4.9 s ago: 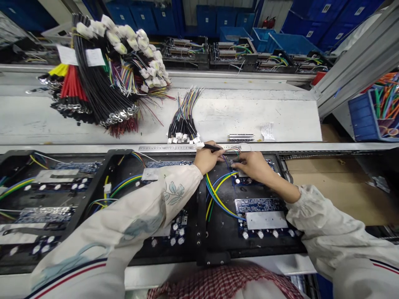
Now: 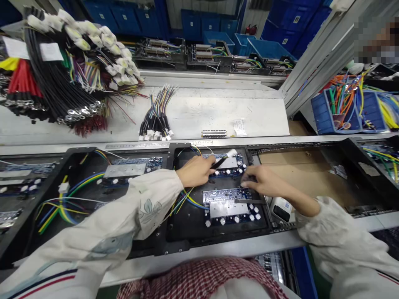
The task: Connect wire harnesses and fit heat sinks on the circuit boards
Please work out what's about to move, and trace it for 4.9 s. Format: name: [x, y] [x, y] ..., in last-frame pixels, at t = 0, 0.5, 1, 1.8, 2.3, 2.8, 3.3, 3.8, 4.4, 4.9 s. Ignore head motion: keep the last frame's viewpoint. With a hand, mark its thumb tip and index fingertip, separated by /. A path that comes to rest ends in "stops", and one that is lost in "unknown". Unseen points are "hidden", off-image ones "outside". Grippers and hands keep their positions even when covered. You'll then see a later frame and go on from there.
black-sleeved wire harness with white plug: [215, 165] [206, 178] [189, 194] [171, 194] [174, 184] [174, 184] [172, 184] [173, 183] [180, 182] [180, 182]
left hand: [212, 171]/[213, 167] [214, 182]/[205, 174] [198, 204]/[192, 195] [176, 207]/[173, 195] [179, 198]/[174, 189] [179, 195]/[174, 186] [179, 194]/[174, 188] [179, 192]/[175, 186] [188, 192]/[184, 187] [186, 190]/[183, 186]
right hand: [241, 181]/[243, 182] [210, 211]/[216, 209] [210, 226]/[219, 229] [217, 227]/[221, 232] [221, 189]/[222, 187] [219, 195]/[223, 193] [203, 197]/[207, 194] [203, 200]/[208, 198] [205, 195]/[205, 195] [204, 196]/[204, 195]

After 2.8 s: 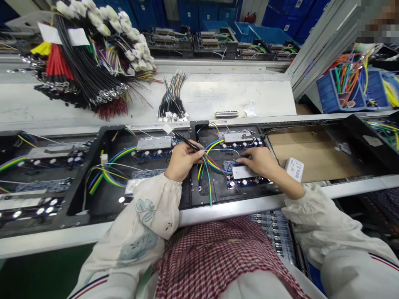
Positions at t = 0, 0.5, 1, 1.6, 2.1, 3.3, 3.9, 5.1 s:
black-sleeved wire harness with white plug: [199, 149] [199, 150] [198, 153] [205, 151] [205, 151] [206, 151] [208, 152] [208, 154]
left hand: [209, 152]/[201, 149] [209, 152]/[201, 150] [209, 150]/[202, 150] [215, 152]/[209, 150] [212, 151]/[208, 150] [214, 150]/[209, 149] [214, 153]/[211, 151] [212, 153]/[211, 152]
right hand: [237, 161]/[240, 160] [223, 163]/[225, 162] [223, 166]/[226, 166] [225, 161]/[224, 161] [224, 162]/[223, 162] [223, 163]/[224, 163] [224, 167]/[224, 168] [225, 174]/[226, 172]

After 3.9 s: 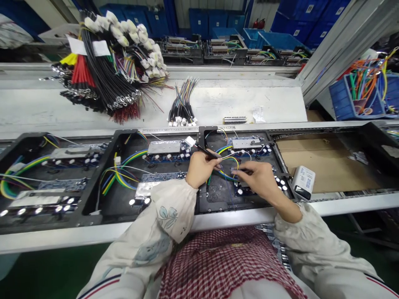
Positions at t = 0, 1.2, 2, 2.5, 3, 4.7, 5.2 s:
black-sleeved wire harness with white plug: [214, 156] [214, 157] [215, 159] [212, 164] hidden [99, 165] [99, 165]
black tray with two circuit boards: [388, 149] [388, 149] [388, 149] outside outside hidden hidden
left hand: [223, 159]/[220, 157] [221, 159]/[220, 158] [220, 160]/[219, 161] [222, 176]/[217, 174] [274, 157]/[268, 160] unknown

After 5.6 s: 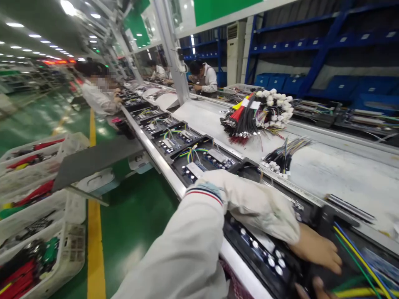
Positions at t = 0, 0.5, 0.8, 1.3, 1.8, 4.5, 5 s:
black tray with two circuit boards: [265, 220] [221, 187] [214, 179] stops
black tray with two circuit boards: hidden [317, 266] [292, 244] stops
left hand: [328, 263]/[338, 278] [259, 205]/[262, 218] [296, 207]/[300, 212] [296, 215]/[296, 212] [291, 209]/[290, 213] [292, 205]/[296, 199] unknown

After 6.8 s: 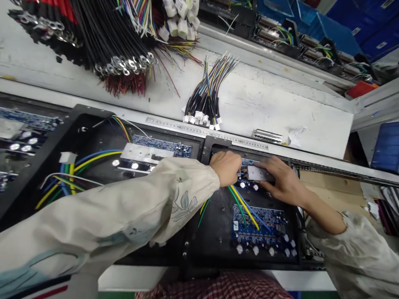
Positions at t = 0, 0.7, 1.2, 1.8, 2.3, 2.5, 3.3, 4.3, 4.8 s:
silver aluminium heat sink: [252, 172] [250, 171] [249, 172] [264, 173] [262, 172] [263, 173] [262, 175] stops
left hand: [233, 175]/[235, 173] [232, 173]/[240, 168] [232, 173]/[240, 169] [234, 171]/[252, 168] [231, 170]/[249, 168] [229, 170]/[249, 168] [231, 172]/[250, 170] stops
right hand: [258, 180]/[254, 166] [257, 180]/[253, 166] [256, 180]/[252, 167] [288, 185]/[280, 166] [284, 180]/[274, 170] [283, 180]/[275, 172] [275, 181]/[264, 168] stops

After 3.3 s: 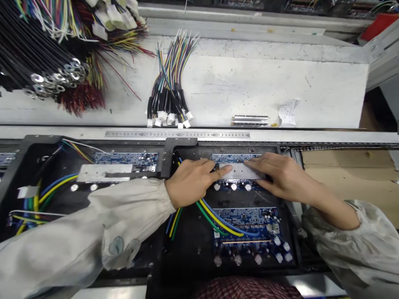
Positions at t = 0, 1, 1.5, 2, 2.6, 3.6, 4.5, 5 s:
right hand: [257, 177]/[243, 163] [256, 178]/[240, 163] [256, 177]/[242, 163] [274, 172]/[263, 161] [272, 180]/[265, 167] [260, 196]/[263, 181] [264, 186]/[255, 173] [251, 178]/[234, 165]

